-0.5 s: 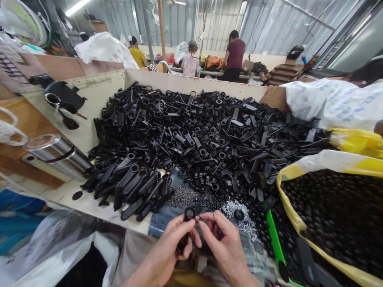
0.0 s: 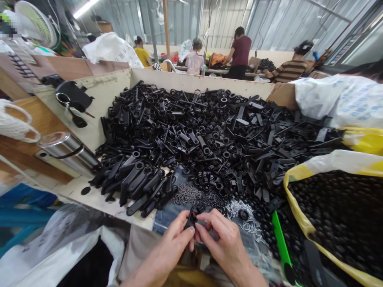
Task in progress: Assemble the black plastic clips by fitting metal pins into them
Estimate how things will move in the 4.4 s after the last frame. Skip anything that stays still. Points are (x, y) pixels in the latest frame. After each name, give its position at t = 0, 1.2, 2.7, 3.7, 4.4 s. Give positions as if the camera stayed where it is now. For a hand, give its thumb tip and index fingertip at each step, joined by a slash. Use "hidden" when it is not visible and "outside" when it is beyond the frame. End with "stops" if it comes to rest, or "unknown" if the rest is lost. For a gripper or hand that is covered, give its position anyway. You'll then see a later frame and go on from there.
black plastic clip with ring end: (191, 222) (187, 218) (191, 216) (179, 201) (188, 205)
flat black plastic lever: hidden hidden hidden (225, 188) (189, 210)
thin metal pin: hidden (192, 221) (248, 181) hidden hidden
left hand: (194, 225)/(188, 212) (193, 219)/(193, 219) (199, 212)/(196, 216) (183, 198)/(185, 192) (185, 201)/(189, 194)
right hand: (201, 221)/(197, 220) (204, 230)/(191, 223) (245, 191)/(246, 189) (227, 189)/(224, 188) (193, 209)/(195, 214)

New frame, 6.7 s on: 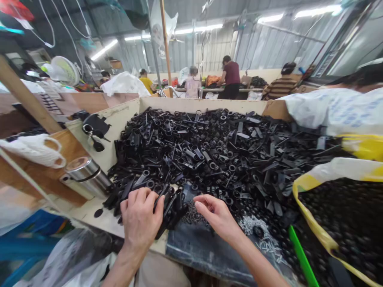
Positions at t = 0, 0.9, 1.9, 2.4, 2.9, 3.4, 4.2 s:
black plastic clip with ring end: (150, 203) hidden (166, 198) stops
black plastic clip with ring end: hidden (177, 213) (208, 239) (207, 238) (209, 246) (211, 249) (203, 253)
black plastic clip half: hidden (201, 178) (218, 235) (219, 237) (216, 243) hidden hidden
left hand: (162, 196)/(161, 201) (183, 208)/(180, 197) (214, 222)/(215, 226) (220, 236)/(215, 228) (217, 255)/(220, 243) (216, 252)/(220, 254) (212, 265)/(207, 250)
right hand: (197, 202)/(193, 202) (202, 179)/(200, 188) (218, 234)/(221, 242) (225, 237)/(214, 231) (222, 242)/(215, 242) (222, 248)/(214, 247) (213, 242)/(208, 239)

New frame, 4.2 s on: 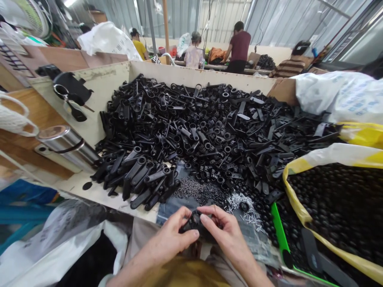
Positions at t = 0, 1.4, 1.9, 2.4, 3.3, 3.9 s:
black plastic clip with ring end: (191, 223) (172, 208) (185, 208) (189, 210) (198, 213) (202, 213)
thin metal pin: hidden (190, 210) (204, 210) (203, 207) (203, 201) hidden
left hand: (198, 233)/(195, 221) (175, 205)/(178, 208) (181, 207)/(187, 208) (186, 209)/(191, 211) (193, 213)/(201, 214) (193, 212)/(201, 214)
right hand: (201, 215)/(196, 212) (198, 207)/(187, 204) (206, 212)/(202, 218) (212, 210)/(207, 213) (207, 206)/(203, 209) (214, 219)/(209, 221)

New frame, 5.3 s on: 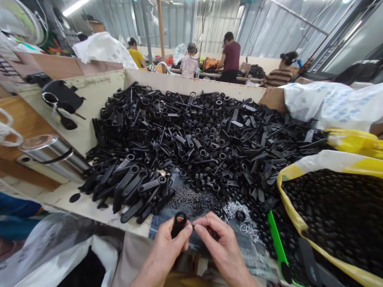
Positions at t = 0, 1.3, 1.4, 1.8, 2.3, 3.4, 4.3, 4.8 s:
black plastic clip with ring end: (178, 225) (187, 229) (187, 230) (188, 225) (189, 224) (185, 222) stops
left hand: (193, 222)/(189, 232) (202, 241)/(199, 221) (199, 240)/(195, 220) (193, 232)/(194, 224) (191, 229)/(195, 227) (189, 224)/(190, 226) (186, 226)/(189, 227) unknown
right hand: (197, 224)/(192, 230) (195, 229)/(192, 227) (196, 228)/(193, 227) (195, 228)/(193, 237) (194, 229)/(191, 238) (202, 235)/(191, 235) (202, 243)/(189, 231) (224, 236)/(222, 236)

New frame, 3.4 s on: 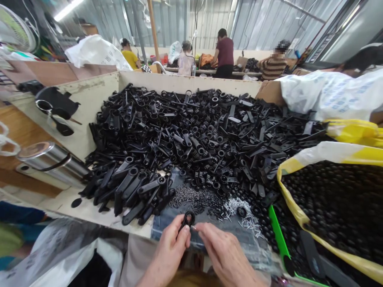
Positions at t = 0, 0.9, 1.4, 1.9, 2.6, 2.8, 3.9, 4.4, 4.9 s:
black plastic clip with ring end: (187, 222) (188, 224) (188, 221) (187, 218) (190, 210) (191, 210) (190, 210) (191, 208) (194, 216)
thin metal pin: (193, 228) hidden hidden (249, 168) hidden hidden (212, 213) stops
right hand: (204, 233)/(193, 234) (205, 241)/(192, 230) (226, 234)/(224, 234) (256, 172)/(252, 177) (196, 217)/(192, 213) (196, 217)/(193, 212) (197, 218)/(193, 210) (197, 217)/(194, 216) (198, 213)/(197, 209)

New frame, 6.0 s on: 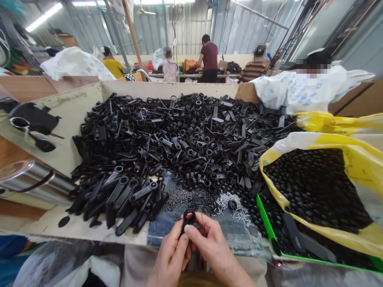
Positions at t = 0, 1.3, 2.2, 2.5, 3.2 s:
black plastic clip with ring end: (187, 223) (192, 230) (192, 234) (197, 238) (203, 256)
thin metal pin: (202, 218) (204, 225) (213, 225) (220, 224) hidden
left hand: (188, 232)/(188, 217) (181, 247)/(185, 222) (198, 239)/(199, 214) (195, 255)/(191, 224) (201, 274)/(206, 270)
right hand: (184, 225)/(183, 227) (183, 234)/(181, 234) (193, 229)/(193, 233) (201, 230)/(195, 228) (201, 252)/(202, 244)

